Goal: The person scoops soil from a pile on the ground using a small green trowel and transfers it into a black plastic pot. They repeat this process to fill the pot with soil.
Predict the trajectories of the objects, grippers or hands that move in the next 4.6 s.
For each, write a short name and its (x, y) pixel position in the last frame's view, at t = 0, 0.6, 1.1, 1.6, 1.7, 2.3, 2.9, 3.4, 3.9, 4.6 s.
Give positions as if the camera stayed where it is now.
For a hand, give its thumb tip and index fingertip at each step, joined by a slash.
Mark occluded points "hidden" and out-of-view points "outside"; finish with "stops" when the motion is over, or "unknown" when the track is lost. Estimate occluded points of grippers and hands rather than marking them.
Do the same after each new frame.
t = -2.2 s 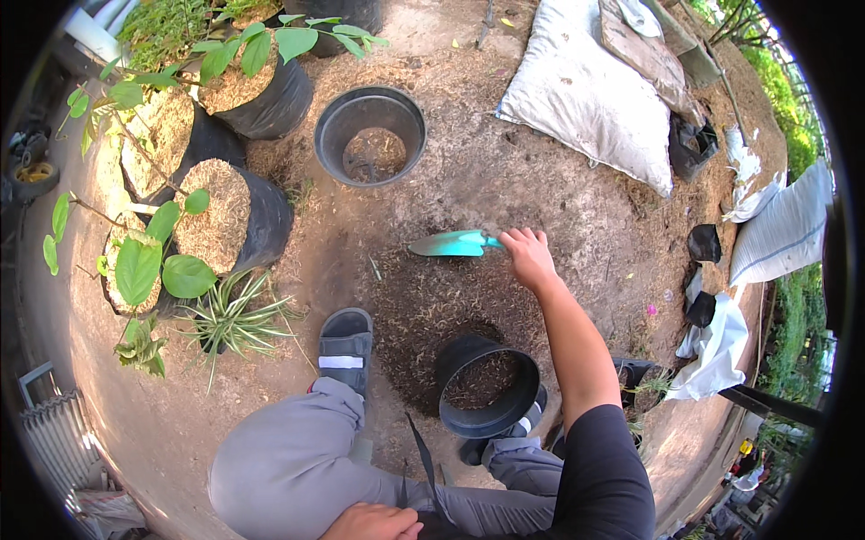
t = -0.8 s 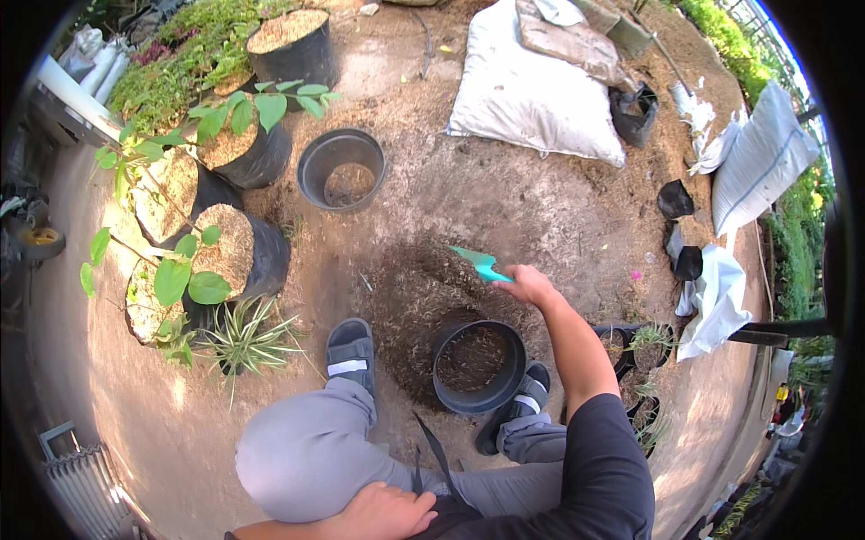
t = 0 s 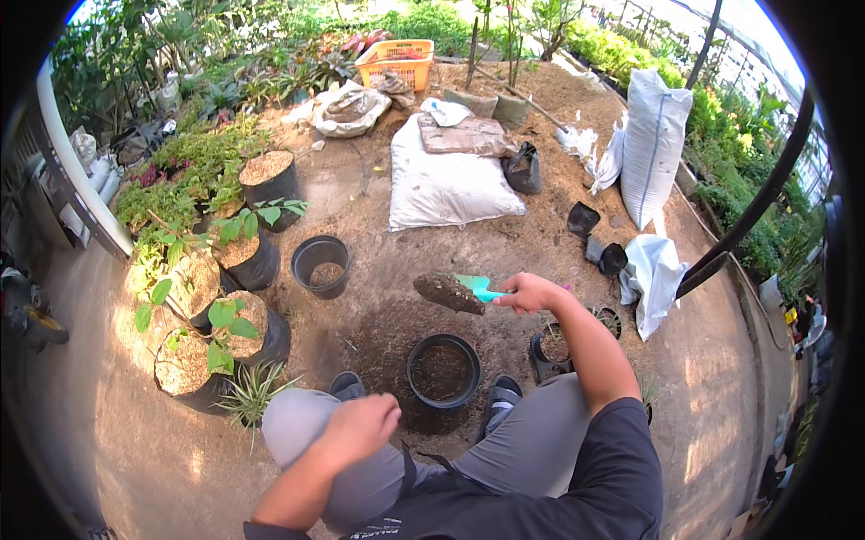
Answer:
small green trowel: (473, 289) (491, 330) (488, 336) (489, 340) (490, 342) (495, 356) (494, 356) (500, 366) (501, 373) (501, 377)
left hand: (400, 413)/(392, 410) (399, 315)/(397, 307) (414, 324)/(413, 317) (405, 308)/(402, 304) (389, 296)/(385, 292) (365, 291)/(360, 290) (371, 292)/(365, 292) (379, 293)/(374, 291) stops
right hand: (497, 303)/(506, 305) (519, 345)/(526, 347) (514, 350)/(522, 350) (516, 356)/(525, 354) (515, 357)/(523, 354) (517, 366)/(526, 360) (514, 368)/(520, 365) (521, 376)/(531, 374) stops

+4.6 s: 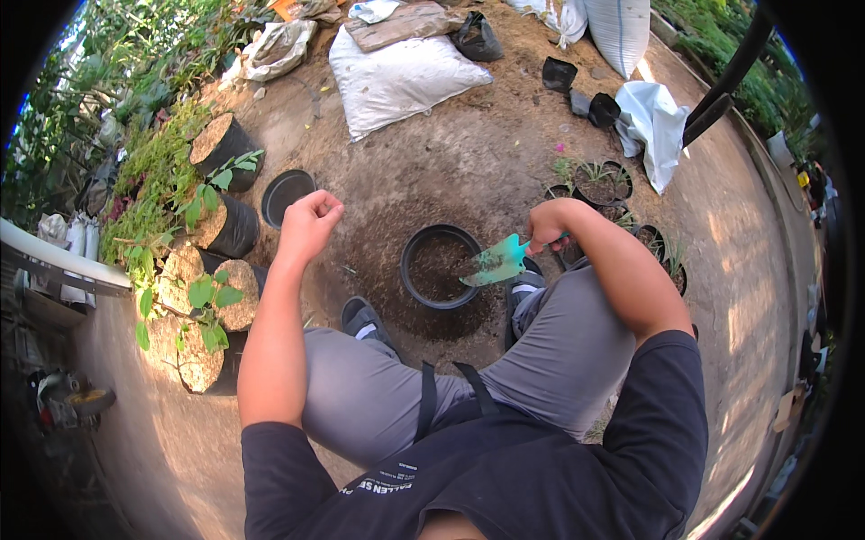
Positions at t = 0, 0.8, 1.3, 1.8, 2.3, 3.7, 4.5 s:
small green trowel: (506, 258) (503, 259) (505, 201) (503, 223) (511, 214) (499, 194) (503, 203)
left hand: (340, 210)/(334, 211) (326, 223)/(321, 227) (226, 265)/(231, 268) (228, 351)/(232, 347) (395, 334)/(391, 313) (415, 294)/(408, 277) (403, 298)/(403, 277)
right hand: (531, 254)/(543, 250) (523, 257)/(530, 257) (532, 222)/(538, 224) (532, 229)/(535, 231) (539, 226)/(537, 229) (524, 215)/(518, 207) (535, 214)/(535, 216)

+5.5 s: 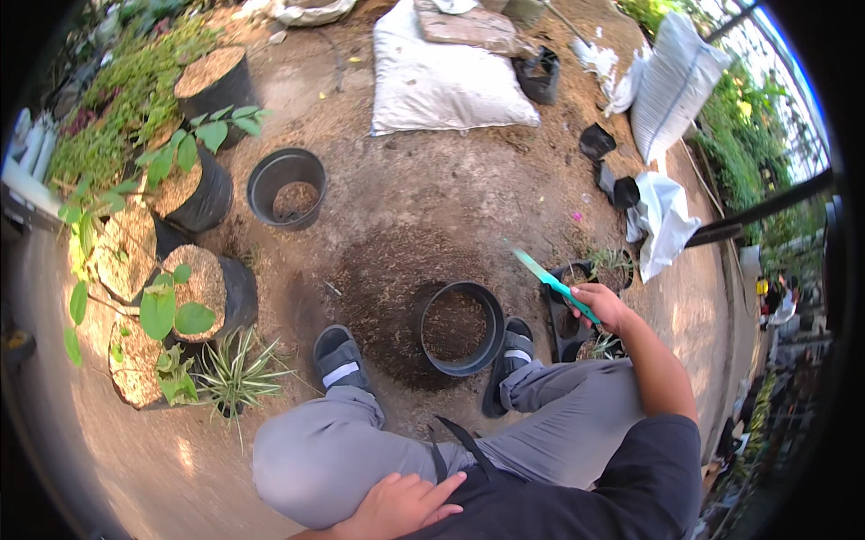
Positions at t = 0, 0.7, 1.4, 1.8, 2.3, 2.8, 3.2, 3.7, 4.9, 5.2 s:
small green trowel: (550, 279) (383, 228) (364, 225) (370, 236) (407, 238) (460, 241) (502, 236) (541, 283) (506, 302) (507, 302)
left hand: (459, 512)/(461, 474) (453, 493)/(454, 456) (445, 475)/(446, 446) (447, 473)/(449, 451) (459, 474)/(460, 445) (476, 487)/(473, 445) (467, 462)/(459, 434) (482, 379)/(453, 352) (411, 365)/(396, 340) (417, 373)/(399, 351)
right hand: (573, 291)/(565, 296) (422, 233)/(419, 225) (388, 219)/(382, 211) (397, 227)/(387, 223) (432, 239)/(425, 233) (480, 253)/(477, 246) (528, 252)/(526, 249) (569, 304)/(569, 298) (533, 319)/(529, 308) (532, 321)/(527, 307)

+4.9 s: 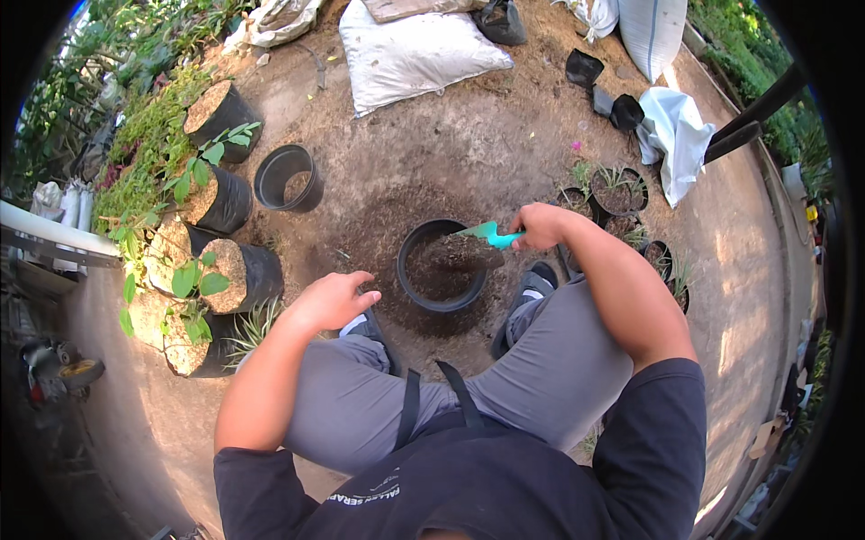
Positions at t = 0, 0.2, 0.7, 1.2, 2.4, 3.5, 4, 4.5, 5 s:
small green trowel: (487, 235) (486, 235) (483, 236) (483, 233) (484, 241) (486, 258) (448, 258) (445, 256) (456, 244)
right hand: (517, 248)/(515, 238) (515, 250)/(512, 238) (513, 254)/(512, 239) (511, 251)/(513, 236) (519, 248)/(524, 246) (515, 257)/(529, 262) (489, 260)/(483, 255) (489, 255)/(484, 252) (487, 247)/(497, 237)

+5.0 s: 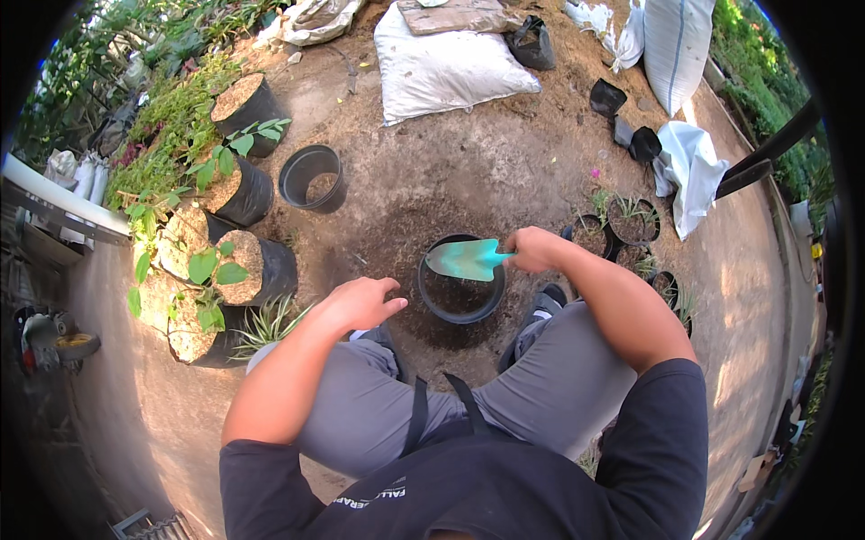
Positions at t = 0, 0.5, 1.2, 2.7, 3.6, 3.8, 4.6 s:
small green trowel: (476, 259) (481, 258) (483, 225) (579, 251) (552, 251) (545, 244) (432, 187)
left hand: (403, 303)/(393, 286) (406, 301)/(397, 283) (413, 302)/(402, 285) (399, 324)/(393, 299) (405, 407)/(411, 355) (406, 409)/(417, 354) (399, 359)/(420, 318)
right hand: (506, 264)/(515, 256) (518, 269)/(521, 265) (515, 235)/(524, 238) (578, 279)/(580, 281) (569, 270)/(578, 265) (565, 269)/(575, 264) (455, 188)/(458, 182)

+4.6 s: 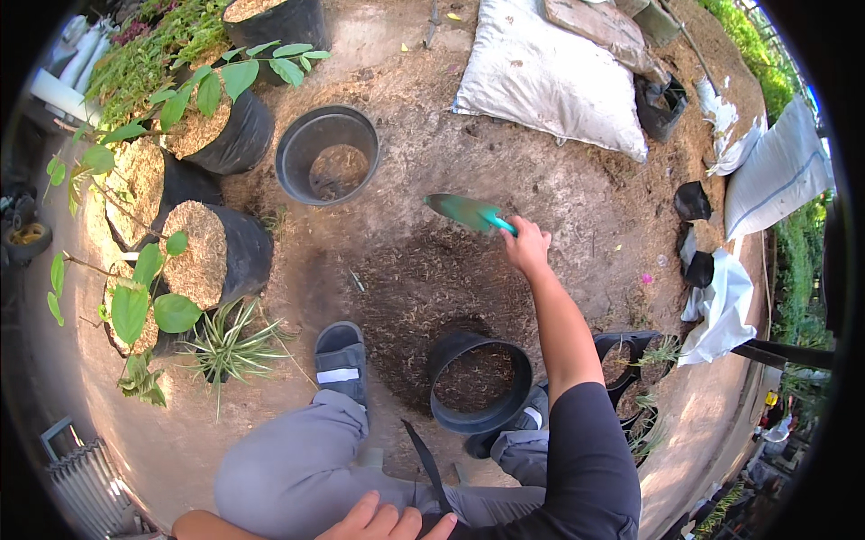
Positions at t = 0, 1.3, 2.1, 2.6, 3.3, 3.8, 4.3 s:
small green trowel: (477, 216) (550, 286) (521, 400) (491, 405) (490, 406) (487, 408) (514, 405)
left hand: outside/(450, 515) (405, 467)/(386, 430) (496, 437)/(502, 427) (475, 397)/(476, 394) (464, 401)/(463, 395) (464, 401)/(463, 395) (447, 412)/(446, 403)
right hand: (504, 232)/(510, 225) (576, 316)/(581, 304) (521, 437)/(530, 419) (489, 438)/(497, 427) (488, 441)/(495, 431) (487, 442)/(495, 431) (524, 444)/(530, 434)

